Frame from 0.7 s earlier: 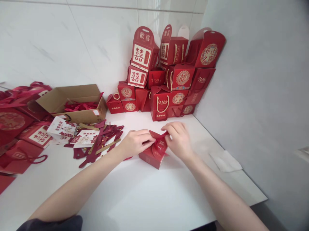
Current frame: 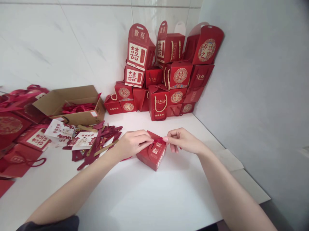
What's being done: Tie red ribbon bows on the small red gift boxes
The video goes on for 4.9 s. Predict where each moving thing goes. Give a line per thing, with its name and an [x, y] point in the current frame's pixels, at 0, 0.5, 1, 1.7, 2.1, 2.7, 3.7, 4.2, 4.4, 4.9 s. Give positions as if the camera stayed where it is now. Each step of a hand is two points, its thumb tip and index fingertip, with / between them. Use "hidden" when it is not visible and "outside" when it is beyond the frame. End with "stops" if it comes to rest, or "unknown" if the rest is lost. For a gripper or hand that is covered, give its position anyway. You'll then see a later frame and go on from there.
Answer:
red satin ribbon: [160, 140] [155, 141] [153, 143] [152, 144] [153, 142] [152, 142] stops
left hand: [151, 143]/[154, 144] [147, 142]/[138, 144] [143, 145]/[134, 145] [145, 144]/[148, 145] [153, 142]/[152, 145] [155, 147]/[154, 143] [154, 144]/[148, 140] [151, 140]/[149, 140] [152, 139]/[148, 140] [151, 139]/[148, 143]
right hand: [163, 139]/[169, 146] [165, 140]/[173, 149] [168, 142]/[177, 148] [166, 144]/[174, 150] [166, 143]/[172, 149] [157, 146]/[151, 142] [153, 142]/[155, 141] [155, 139]/[156, 139] [153, 143]/[154, 139] [153, 142]/[152, 140]

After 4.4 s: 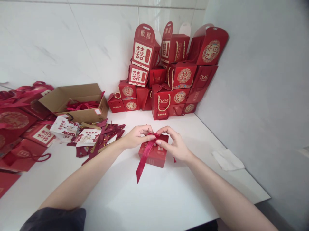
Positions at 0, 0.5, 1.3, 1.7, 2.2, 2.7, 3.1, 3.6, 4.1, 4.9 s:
red satin ribbon: [154, 139] [154, 140] [152, 140] [152, 140] [157, 138] [162, 143] [160, 141] [161, 141] [158, 139] [162, 141]
left hand: [155, 137]/[152, 138] [155, 137]/[152, 141] [154, 135]/[151, 139] [156, 144]/[155, 140] [153, 138]/[157, 139] [154, 137]/[157, 139] [154, 138]/[155, 139] [154, 138]/[156, 140] [154, 138]/[152, 135] [152, 141]/[146, 142]
right hand: [157, 141]/[158, 137] [157, 139]/[156, 137] [160, 141]/[154, 143] [161, 142]/[155, 143] [161, 139]/[160, 138] [160, 138]/[159, 139] [161, 136]/[159, 137] [161, 136]/[159, 137] [159, 138]/[161, 140] [165, 139]/[167, 140]

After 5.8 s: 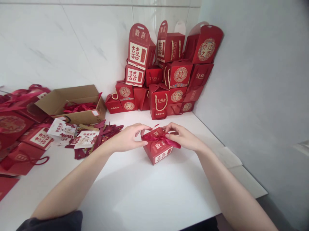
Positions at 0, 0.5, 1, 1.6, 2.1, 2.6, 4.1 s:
left hand: [147, 142]/[151, 133] [146, 142]/[148, 141] [147, 142]/[149, 142] [146, 137]/[151, 137] [146, 136]/[148, 135] [152, 134]/[147, 139] [154, 136]/[141, 140]
right hand: [167, 135]/[166, 135] [165, 139]/[168, 139] [164, 134]/[164, 141] [163, 133]/[164, 141] [163, 133]/[166, 140] [164, 133]/[167, 141] [168, 139]/[179, 146]

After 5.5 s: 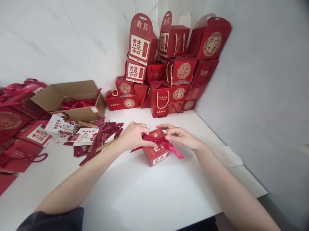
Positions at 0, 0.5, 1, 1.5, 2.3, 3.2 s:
small red gift box: [156, 148] [157, 148] [157, 152] [156, 153] [153, 143] [154, 151]
red satin ribbon: [158, 141] [159, 141] [157, 142] [154, 146] [159, 138] [159, 143]
left hand: [157, 148]/[141, 138] [157, 147]/[141, 139] [153, 139]/[144, 144] [150, 146]/[143, 146] [154, 141]/[139, 142] [156, 144]/[139, 140]
right hand: [166, 137]/[173, 142] [168, 137]/[174, 142] [171, 128]/[168, 130] [156, 145]/[156, 145] [147, 153]/[143, 152] [172, 144]/[180, 150]

